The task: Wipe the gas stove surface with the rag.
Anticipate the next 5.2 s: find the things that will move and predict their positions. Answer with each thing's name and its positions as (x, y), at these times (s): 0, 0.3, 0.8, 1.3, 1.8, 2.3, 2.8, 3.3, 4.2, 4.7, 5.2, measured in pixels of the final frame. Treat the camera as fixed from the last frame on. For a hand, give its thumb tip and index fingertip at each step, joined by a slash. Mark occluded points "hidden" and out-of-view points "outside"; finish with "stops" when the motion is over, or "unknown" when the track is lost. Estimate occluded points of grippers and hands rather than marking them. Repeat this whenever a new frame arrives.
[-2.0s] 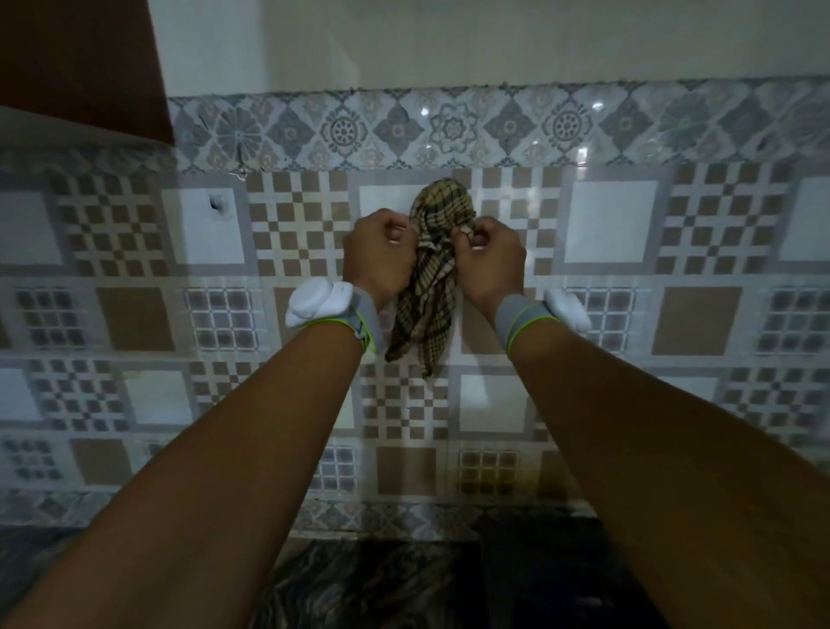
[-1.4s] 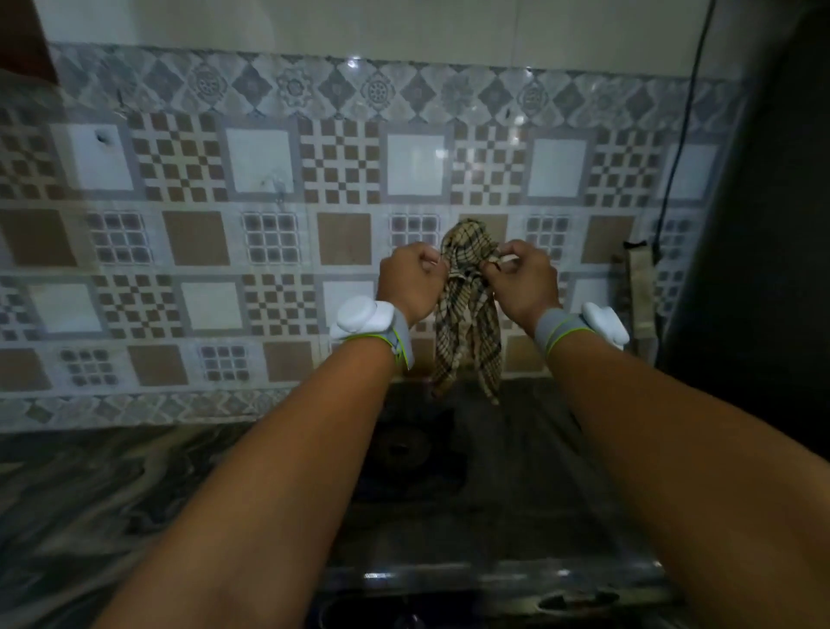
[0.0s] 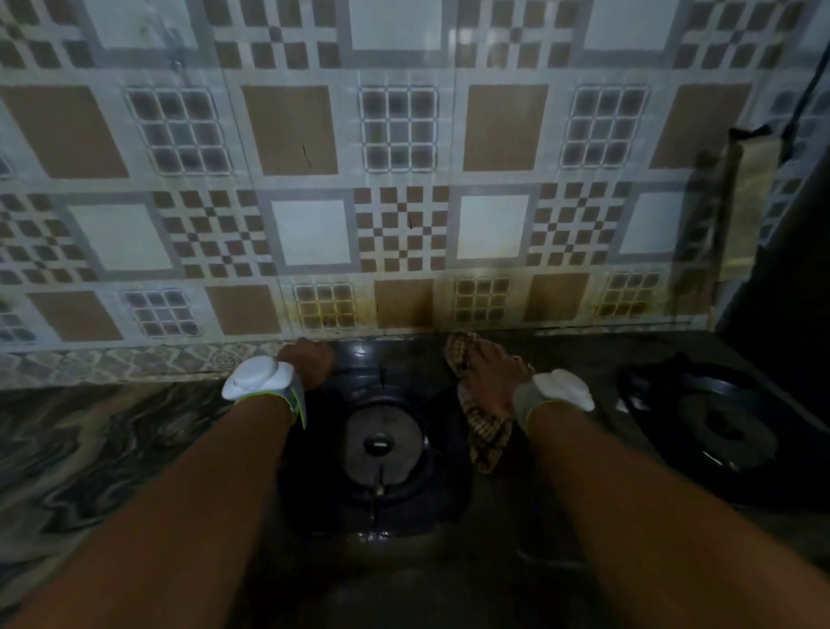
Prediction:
brown checkered rag: (480, 412) (415, 363) (338, 354) (414, 360) (618, 360) (639, 344) (517, 381) (554, 439) (485, 559) (360, 592) outside
left hand: (320, 345)/(310, 356) (289, 336)/(278, 343) (276, 323)/(265, 328) (344, 287)/(337, 288) (523, 305)/(506, 319) (518, 312)/(501, 332) (464, 340)/(443, 346) (404, 391)/(379, 393) (235, 480)/(243, 484) (193, 457)/(241, 467) (212, 460)/(265, 509)
right hand: (461, 373)/(467, 339) (402, 363)/(399, 334) (338, 359)/(337, 339) (414, 355)/(408, 333) (624, 344)/(614, 325) (663, 343)/(654, 332) (521, 381)/(512, 352) (537, 454)/(554, 400) (441, 589)/(473, 517) outside/(359, 549) outside/(294, 575)

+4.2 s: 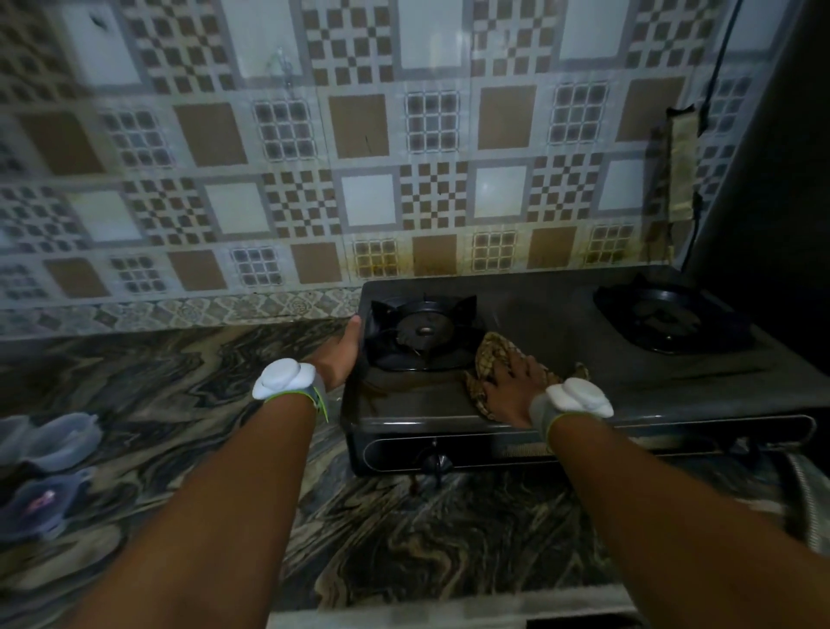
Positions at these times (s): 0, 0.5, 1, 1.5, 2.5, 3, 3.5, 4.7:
brown checkered rag: (498, 370) (425, 386) (384, 400) (600, 393) (766, 386) (767, 391) (779, 406) (774, 430)
left hand: (360, 312)/(351, 336) (339, 297)/(349, 326) (358, 285)/(373, 333) (559, 291)/(550, 310) (693, 310)/(669, 297) (717, 319)/(671, 302) (726, 328)/(670, 304) (726, 329)/(673, 303)
right hand: (473, 377)/(490, 357) (406, 398)/(422, 370) (377, 405)/(387, 377) (599, 375)/(613, 356) (756, 335)/(767, 323) (759, 340)/(767, 328) (792, 377)/outside (812, 380)/(822, 427)

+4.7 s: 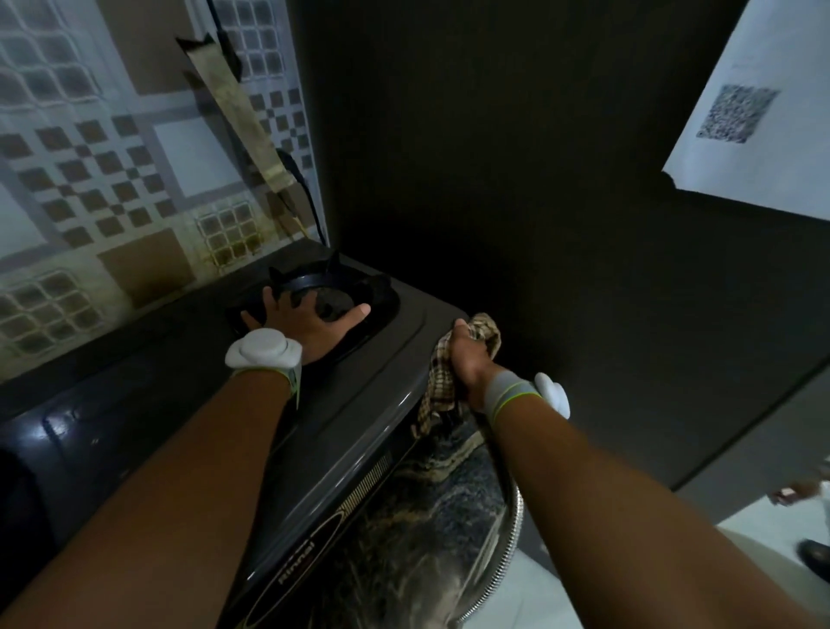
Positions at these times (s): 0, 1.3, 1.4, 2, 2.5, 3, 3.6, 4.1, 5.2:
brown checkered rag: (449, 371) (389, 461) (408, 443) (376, 492) (275, 561) (278, 602) (265, 601) outside outside
left hand: (368, 310)/(317, 292) (194, 446)/(181, 415) (201, 441)/(185, 411) (118, 495)/(120, 441) outside outside outside outside unknown
right hand: (451, 317)/(472, 343) (370, 434)/(404, 442) (387, 414)/(418, 423) (342, 477)/(368, 477) (221, 565)/(263, 525) (197, 604)/(238, 567) (212, 596)/(263, 567) outside outside

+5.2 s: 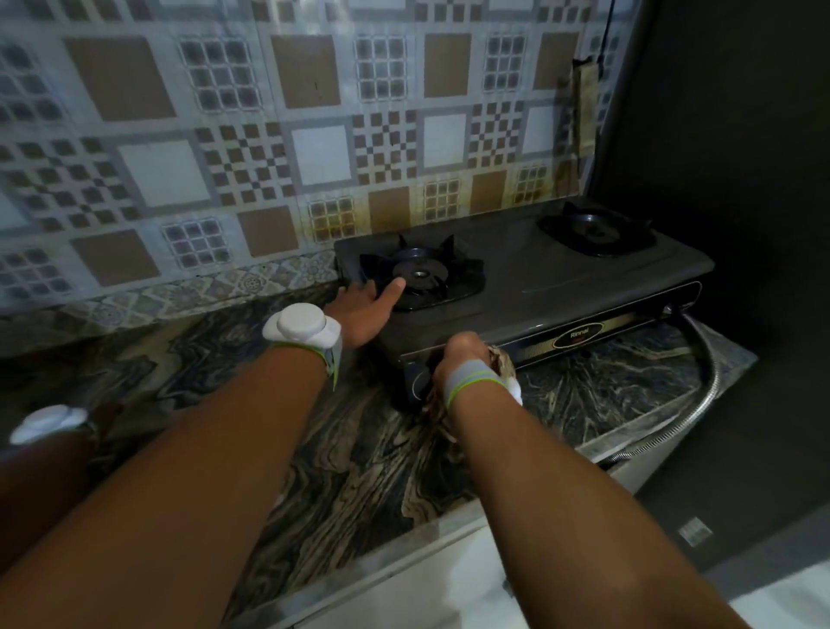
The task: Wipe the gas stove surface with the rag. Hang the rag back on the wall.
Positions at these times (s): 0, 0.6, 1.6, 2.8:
brown checkered rag: (490, 371) (449, 386) (368, 176) (217, 8)
left hand: (402, 281)/(372, 280) (402, 287)/(386, 310) (324, 114)/(323, 127) outside
right hand: (438, 361)/(458, 362) (408, 385)/(411, 391) (391, 104)/(404, 116) outside

